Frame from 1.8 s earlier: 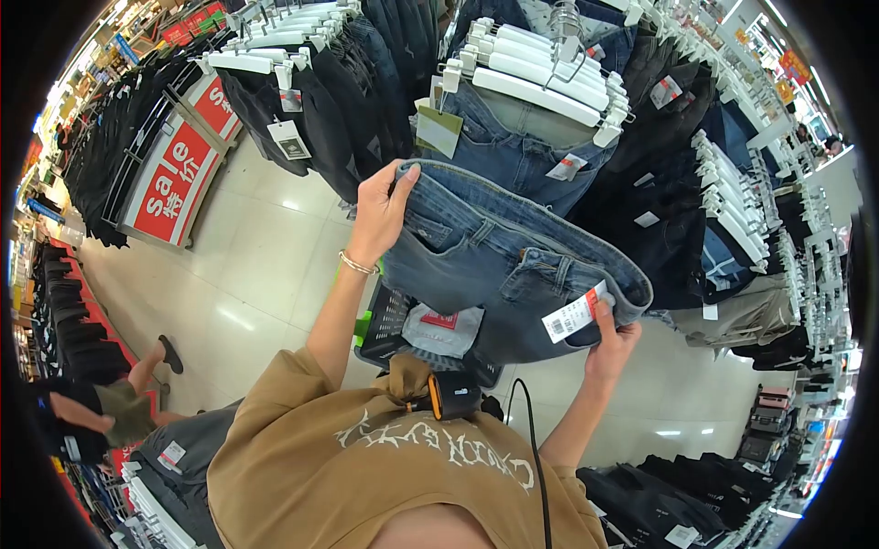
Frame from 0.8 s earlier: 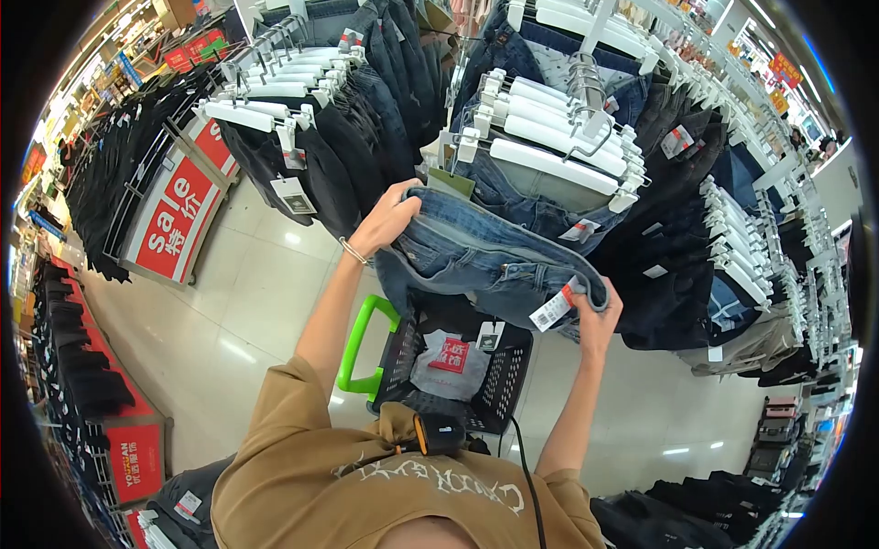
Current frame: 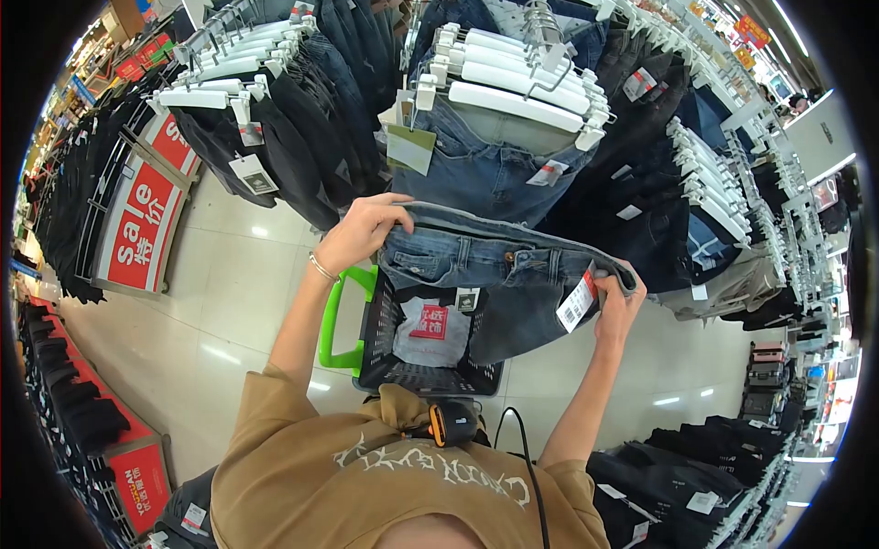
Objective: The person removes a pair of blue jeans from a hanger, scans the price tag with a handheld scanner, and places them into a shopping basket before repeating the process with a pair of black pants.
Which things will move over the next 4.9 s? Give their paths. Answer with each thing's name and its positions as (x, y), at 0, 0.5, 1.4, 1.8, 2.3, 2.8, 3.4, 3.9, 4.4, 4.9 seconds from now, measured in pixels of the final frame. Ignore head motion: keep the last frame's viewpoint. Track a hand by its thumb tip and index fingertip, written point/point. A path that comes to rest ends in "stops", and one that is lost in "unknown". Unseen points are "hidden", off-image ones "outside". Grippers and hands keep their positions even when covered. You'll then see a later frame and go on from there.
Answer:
blue jeans: (505, 272) (518, 292) (450, 219) (439, 200) (445, 204) (457, 206) (500, 243) (507, 270) (534, 288) (575, 321)
left hand: (392, 223)/(397, 227) (410, 257)/(426, 238) (396, 151)/(393, 137) (390, 149)/(394, 137) (385, 162)/(401, 147) (365, 166)/(373, 164) (391, 210)/(393, 188) (404, 201)/(405, 178) (412, 243)/(431, 228) (476, 263)/(484, 258)
right hand: (601, 279)/(600, 263) (604, 293)/(607, 279) (541, 210)/(535, 209) (514, 188)/(514, 192) (524, 194)/(523, 195) (572, 185)/(566, 181) (602, 264)/(605, 255) (621, 308)/(621, 304) (655, 300)/(651, 303) (701, 335)/(694, 320)

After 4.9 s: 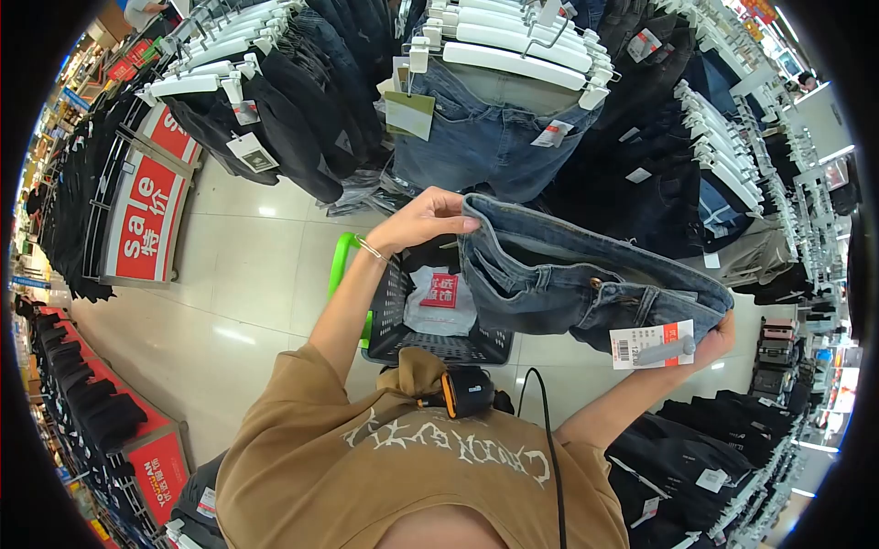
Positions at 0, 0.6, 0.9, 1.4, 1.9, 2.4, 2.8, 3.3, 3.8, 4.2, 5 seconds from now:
blue jeans: (584, 284) (592, 290) (599, 292) (569, 271) (505, 194) (482, 164) (484, 164) (506, 181) (525, 204) (530, 212) (498, 187)
left hand: (478, 224)/(487, 220) (484, 264)/(494, 210) (490, 288)/(486, 252) (458, 226)/(437, 212) (396, 144)/(377, 137) (389, 84)/(376, 112) (416, 95)/(400, 99) (407, 143)/(392, 133) (427, 199)/(417, 207) (426, 171)/(434, 176) (388, 132)/(383, 137)
right hand: (715, 303)/(707, 287) (716, 301)/(712, 284) (718, 302)/(713, 285) (699, 302)/(697, 283) (651, 230)/(646, 220) (627, 183)/(616, 175) (606, 177)/(594, 172) (627, 158)/(615, 150) (653, 164)/(644, 155) (634, 189)/(625, 180) (635, 170)/(623, 161)

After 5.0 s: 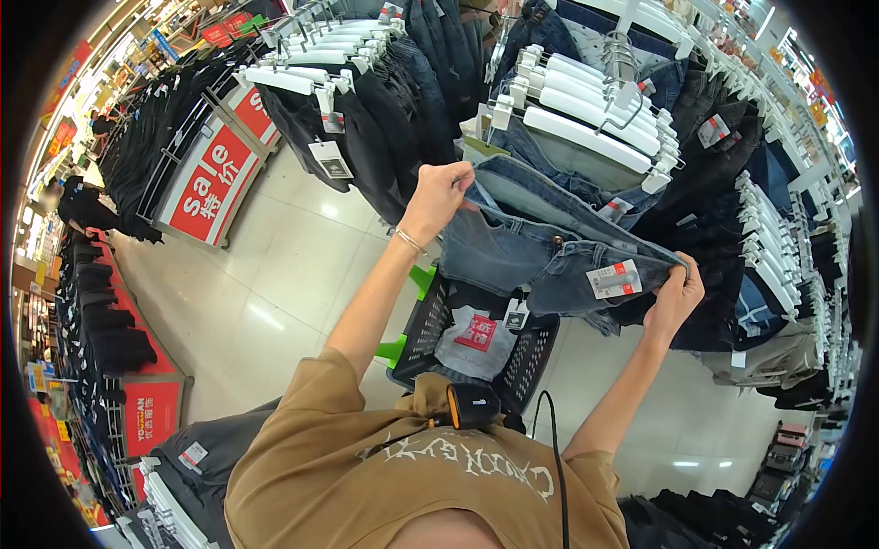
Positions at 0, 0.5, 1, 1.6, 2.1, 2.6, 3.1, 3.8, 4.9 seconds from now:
blue jeans: (549, 255) (543, 248) (548, 254) (557, 262) (561, 271) (544, 260) (541, 270) (543, 272) (557, 315)
left hand: (461, 180)/(456, 185) (443, 184)/(462, 185) (456, 191)/(471, 186) (484, 198)/(481, 176) (473, 219)/(466, 217) (464, 164)/(460, 184) (481, 162)/(463, 179) (455, 163)/(454, 163) (462, 234)/(453, 223)
right hand: (679, 261)/(670, 251) (665, 257)/(658, 247) (667, 268)/(660, 259) (675, 278)/(671, 274) (686, 281)/(678, 274) (683, 283)/(673, 279) (690, 265)/(673, 264) (657, 307)/(646, 312) (646, 357)/(645, 366)

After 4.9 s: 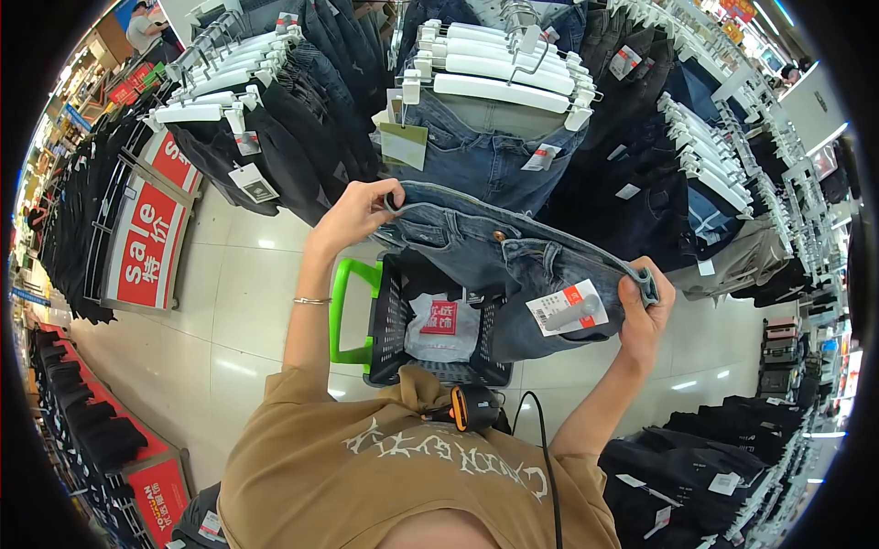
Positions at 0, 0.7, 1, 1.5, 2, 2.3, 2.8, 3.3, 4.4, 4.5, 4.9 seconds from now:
blue jeans: (515, 264) (506, 284) (507, 286) (487, 250) (465, 213) (452, 203) (445, 202) (437, 213) (434, 204) (429, 200) (421, 201)
left hand: (398, 215)/(386, 205) (409, 222)/(417, 218) (411, 213)/(406, 212) (394, 182)/(405, 181) (392, 140)/(382, 122) (397, 141)/(389, 131) (402, 138)/(392, 134) (416, 169)/(404, 146) (404, 133)/(397, 130) (399, 130)/(392, 134) (394, 131)/(384, 134)
right hand: (618, 275)/(621, 285) (602, 276)/(607, 284) (590, 286)/(598, 291) (593, 248)/(599, 255) (575, 173)/(569, 193) (535, 180)/(544, 184) (506, 192)/(540, 171) (452, 137)/(451, 128) (440, 114)/(453, 105) (425, 79)/(444, 76) (380, 68)/(409, 74)

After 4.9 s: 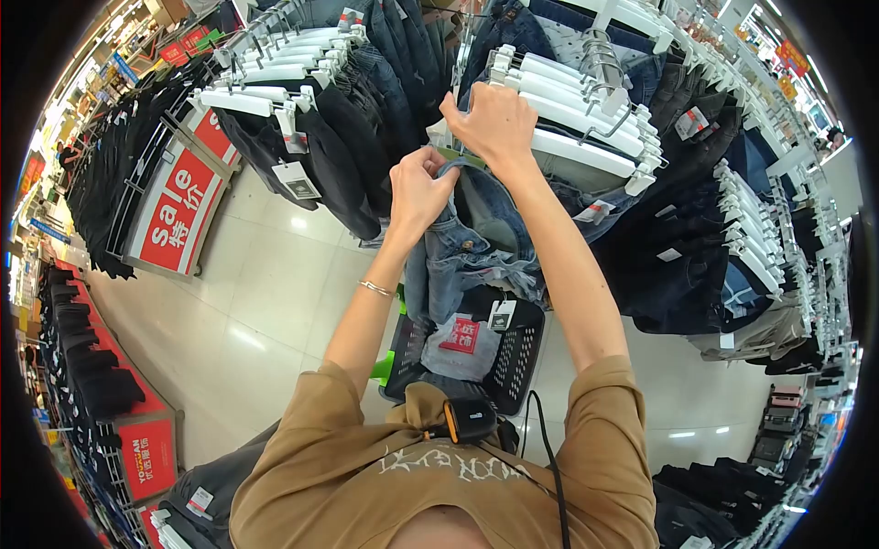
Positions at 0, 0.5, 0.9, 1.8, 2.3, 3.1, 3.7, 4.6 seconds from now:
blue jeans: (471, 247) (469, 256) (471, 255) (479, 250) (483, 249) (476, 264) (479, 260) (542, 273)
left hand: (454, 168)/(444, 169) (454, 168)/(446, 162) (458, 177)/(453, 173) (473, 188)/(450, 200) (472, 181)/(456, 172) (459, 170)/(459, 160) (457, 167)/(457, 162) (456, 172)/(450, 150)
right hand: (450, 97)/(479, 108) (443, 124)/(476, 124) (451, 113)/(478, 130) (466, 101)/(481, 132) (467, 105)/(478, 133) (461, 105)/(476, 132) (518, 284)/(534, 269) (643, 258)/(638, 249)

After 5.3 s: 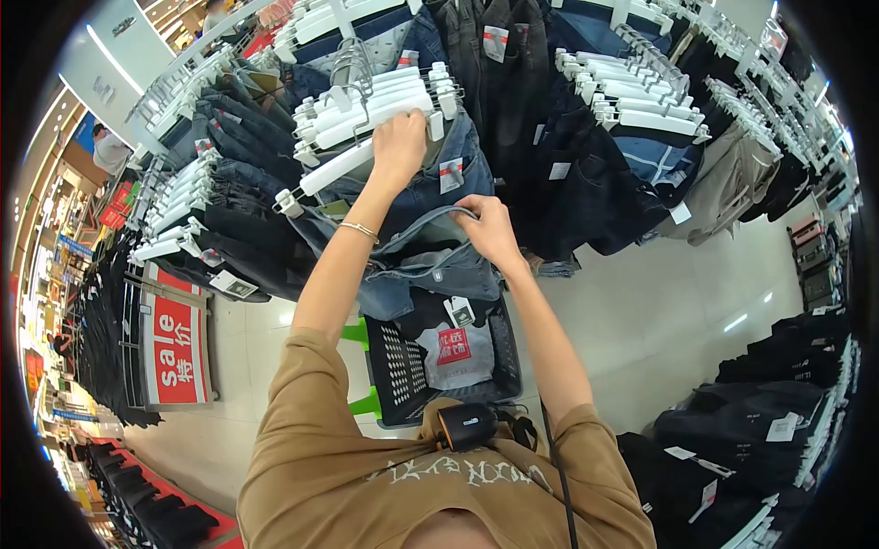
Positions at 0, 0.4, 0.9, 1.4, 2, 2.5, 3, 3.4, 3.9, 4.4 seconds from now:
blue jeans: (426, 258) (420, 244) (426, 246) (449, 250) (450, 245) (457, 245) (456, 244) (461, 247) (459, 236) (407, 219)
white clip hanger: (353, 159) (345, 165) (372, 152) (393, 153) (391, 153) (394, 153) (397, 152) (398, 151) (397, 148) (375, 146)
left hand: (418, 133)/(413, 121) (415, 141)/(412, 135) (472, 135)/(458, 125) (487, 104)/(473, 123) (482, 102)/(465, 131) (502, 105)/(476, 138) (477, 92)/(470, 110) (473, 92)/(465, 113) (486, 97)/(471, 112) (310, 177)/(312, 168)
right hand: (456, 213)/(457, 207) (460, 195)/(463, 190) (466, 198)/(474, 197) (493, 195)/(495, 189) (487, 184)/(488, 179) (486, 181)/(484, 176) (483, 189)/(482, 181) (483, 188)/(481, 180) (485, 172)/(481, 163) (482, 163)/(493, 143)

